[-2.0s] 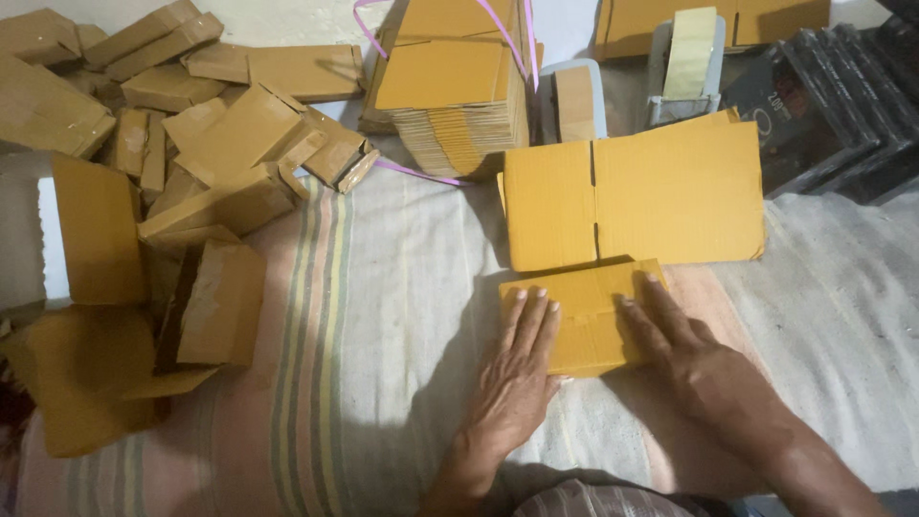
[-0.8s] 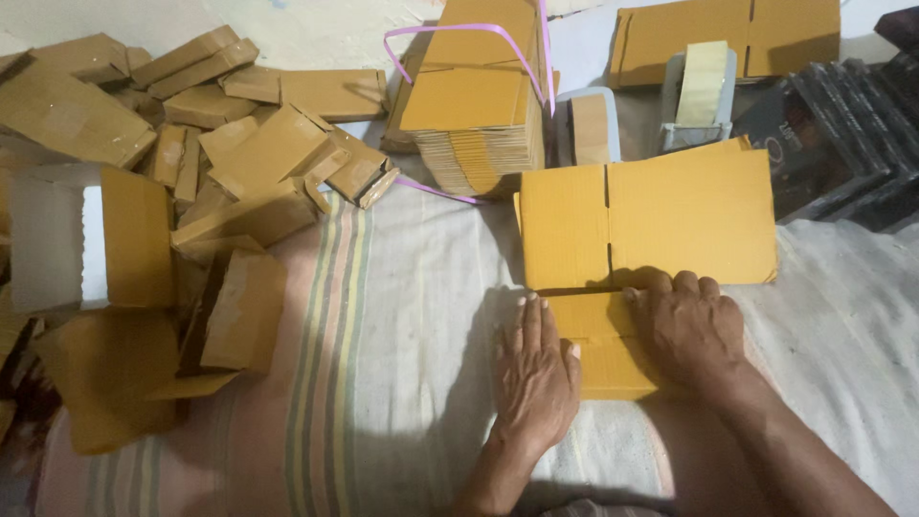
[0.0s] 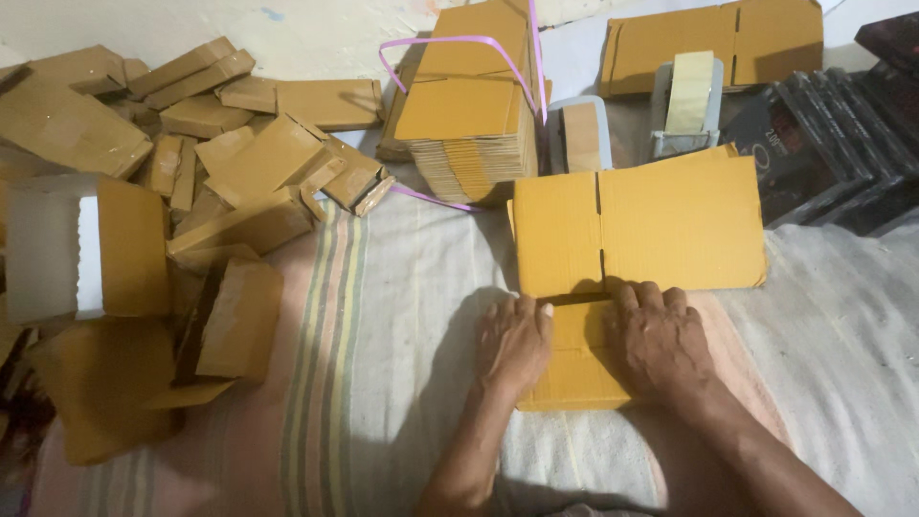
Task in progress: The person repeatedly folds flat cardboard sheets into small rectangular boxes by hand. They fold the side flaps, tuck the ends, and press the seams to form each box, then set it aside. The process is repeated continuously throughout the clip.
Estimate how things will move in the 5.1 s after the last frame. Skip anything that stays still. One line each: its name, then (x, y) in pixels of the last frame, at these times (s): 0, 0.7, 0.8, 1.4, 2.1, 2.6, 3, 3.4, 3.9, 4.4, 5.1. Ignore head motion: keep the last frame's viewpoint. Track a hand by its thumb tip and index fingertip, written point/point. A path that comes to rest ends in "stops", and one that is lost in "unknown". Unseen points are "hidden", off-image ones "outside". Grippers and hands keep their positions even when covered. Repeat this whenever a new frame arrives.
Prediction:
yellow-brown cardboard box: (589, 352) (595, 355) (592, 357) (585, 357) (588, 353) (578, 346) (590, 350) (605, 376) hidden hidden hidden
yellow-brown cardboard box: (639, 228) (639, 228) (639, 228) (639, 228) (639, 228) (639, 228) (639, 228) (639, 228) (639, 228) (637, 229) (623, 269)
left hand: (548, 303)/(532, 304) (569, 317)/(551, 317) (561, 325)/(545, 325) (555, 304)/(542, 314) (591, 425)/(557, 342) (567, 371)/(540, 329) (543, 340)/(530, 327) (518, 367)/(512, 331) (504, 339)/(493, 320) (526, 265)/(497, 244) (491, 285)/(482, 280)
right hand: (606, 322)/(620, 283) (616, 325)/(628, 288) (599, 323)/(607, 293) (593, 324)/(613, 288) (618, 413)/(600, 346) (579, 368)/(569, 306) (643, 362)/(653, 303) (659, 366)/(679, 329) (523, 350)/(503, 326) (678, 262)/(721, 218) (750, 278)/(768, 262)

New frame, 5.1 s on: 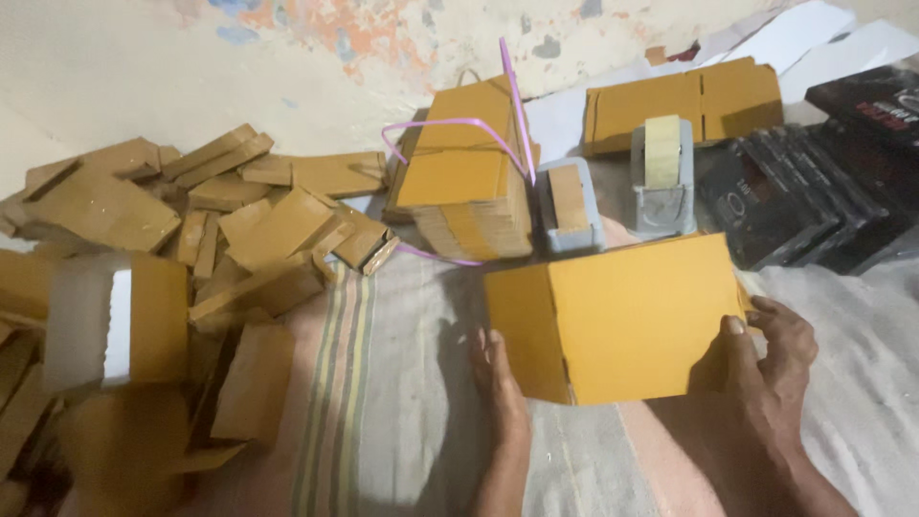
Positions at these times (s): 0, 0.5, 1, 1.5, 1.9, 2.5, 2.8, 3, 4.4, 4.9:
yellow-brown cardboard box: (617, 319) (603, 388) (597, 374) (602, 379) (604, 377) (605, 397) stops
left hand: (493, 339)/(486, 334) (444, 409)/(453, 361) (448, 361)/(480, 314) (489, 358)/(502, 328) (535, 363)/(528, 338) (462, 404)/(517, 347) (527, 389)/(533, 360) (540, 367)/(524, 336) (623, 401)/(601, 344) (568, 367)/(537, 324)
right hand: (734, 324)/(750, 308) (721, 367)/(684, 330) (740, 379)/(697, 338) (633, 346)/(634, 307) (644, 339)/(641, 307) (708, 354)/(628, 336) (718, 368)/(627, 339) (697, 383)/(627, 337) (625, 383)/(633, 320) (626, 384)/(639, 324)

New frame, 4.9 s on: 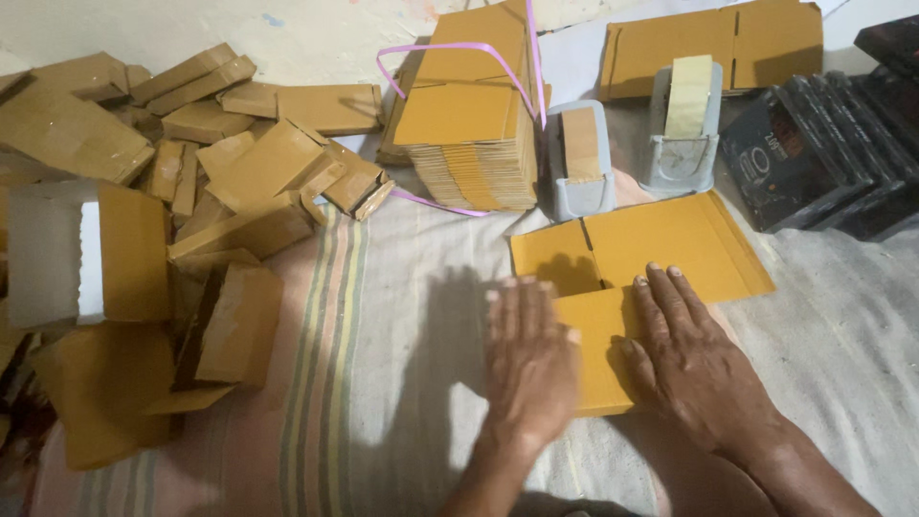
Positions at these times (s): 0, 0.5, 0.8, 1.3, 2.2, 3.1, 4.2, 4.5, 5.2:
yellow-brown cardboard box: (603, 352) (597, 348) (595, 346) (598, 350) (596, 366) (591, 380) (582, 355) stops
left hand: (570, 323)/(540, 277) (559, 331)/(540, 287) (540, 313)/(531, 301) (586, 323)/(567, 276) (515, 332)/(535, 328) (423, 362)/(469, 308) (494, 343)/(509, 314) (506, 325)/(528, 318) (516, 344)/(502, 315)
right hand: (630, 342)/(649, 281) (619, 339)/(634, 278) (556, 345)/(552, 292) (596, 337)/(594, 272) (745, 452)/(668, 271) (727, 339)/(686, 289) (620, 318)/(620, 287) (614, 297)/(617, 292) (657, 372)/(646, 305)

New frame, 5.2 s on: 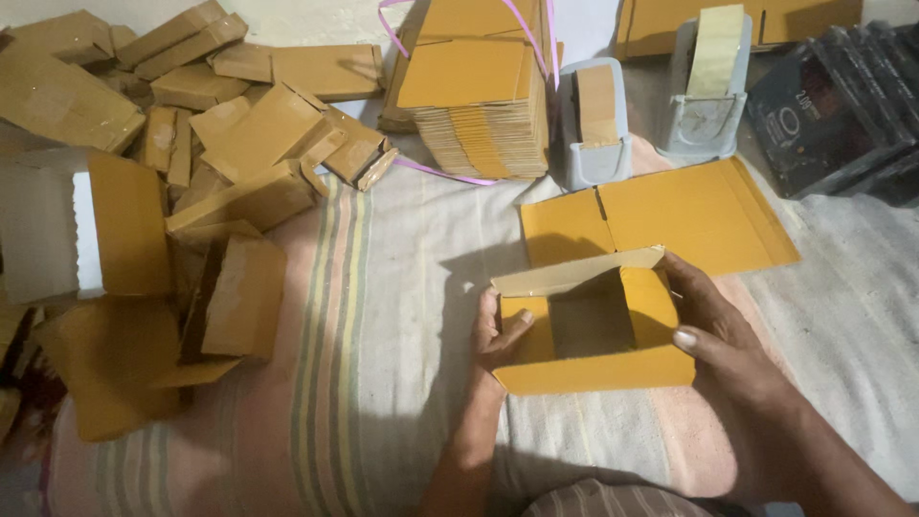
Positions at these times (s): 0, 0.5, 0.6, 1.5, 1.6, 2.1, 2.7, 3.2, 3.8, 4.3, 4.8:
left hand: (526, 315)/(512, 286) (509, 313)/(501, 290) (502, 318)/(506, 298) (466, 320)/(486, 288) (456, 321)/(485, 287) (533, 316)/(525, 284) (552, 281)/(543, 294) (551, 293)/(540, 289) (569, 288)/(551, 284) (546, 291)/(538, 298) (600, 436)/(583, 311)
right hand: (676, 342)/(663, 274) (670, 314)/(660, 285) (666, 314)/(668, 279) (492, 358)/(495, 296) (486, 359)/(485, 298) (598, 312)/(613, 269) (603, 299)/(608, 284) (614, 294)/(617, 280) (615, 291)/(621, 259) (562, 312)/(564, 280) (584, 399)/(592, 291)

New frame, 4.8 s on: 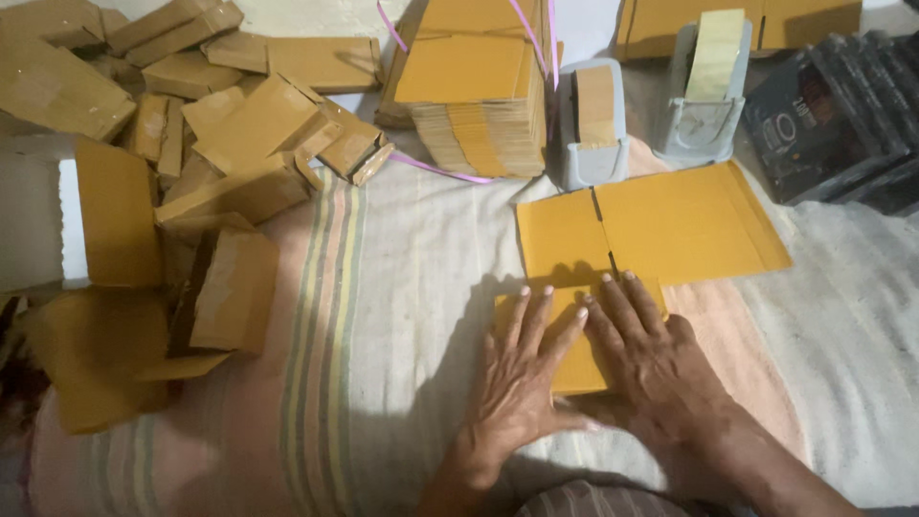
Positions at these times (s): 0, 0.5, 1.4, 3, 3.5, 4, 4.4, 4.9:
yellow-brown cardboard box: (650, 225) (650, 225) (650, 225) (652, 233) (638, 229) (586, 339) (610, 353) (601, 346)
left hand: (591, 437)/(577, 312) (581, 410)/(530, 305) (572, 410)/(536, 299) (552, 253)/(494, 237) (551, 220)/(544, 213) (421, 304)/(479, 278) (452, 311)/(488, 288) (548, 358)/(531, 319)
right hand: (576, 400)/(586, 293) (592, 394)/(610, 294) (601, 398)/(595, 282) (478, 340)/(467, 309) (735, 203)/(757, 194) (727, 283)/(662, 284) (797, 292)/(760, 255) (613, 362)/(612, 344)

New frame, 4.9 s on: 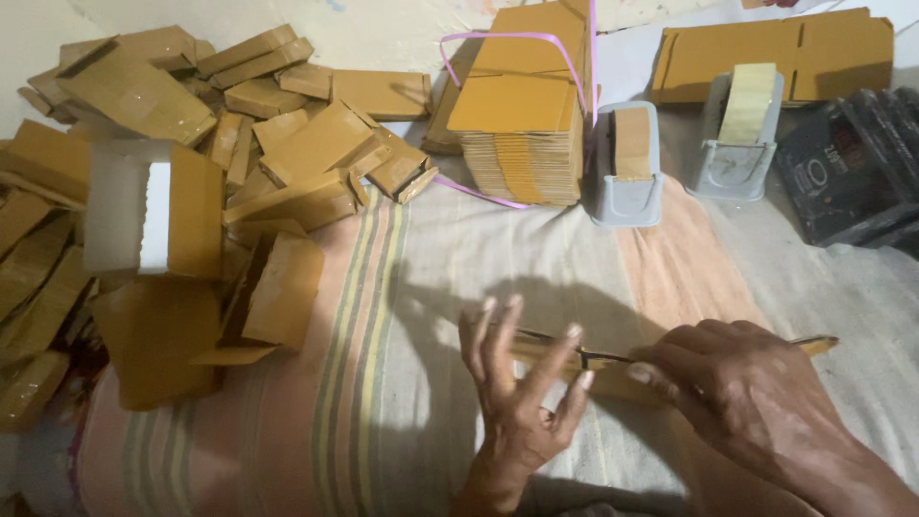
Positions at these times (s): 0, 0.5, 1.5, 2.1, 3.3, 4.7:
yellow-brown cardboard box: (632, 368) (619, 376) (641, 291) (633, 303) (622, 312) (624, 321)
left hand: (582, 372)/(569, 332) (599, 411)/(560, 372) (615, 346)/(579, 316) (608, 363)/(586, 299) (586, 317)/(560, 293) (582, 259)/(572, 276)
right hand: (644, 380)/(644, 364) (649, 344)/(644, 336) (718, 256)/(722, 241) (668, 344)/(688, 271) (637, 325)/(639, 265) (642, 276)/(660, 261)

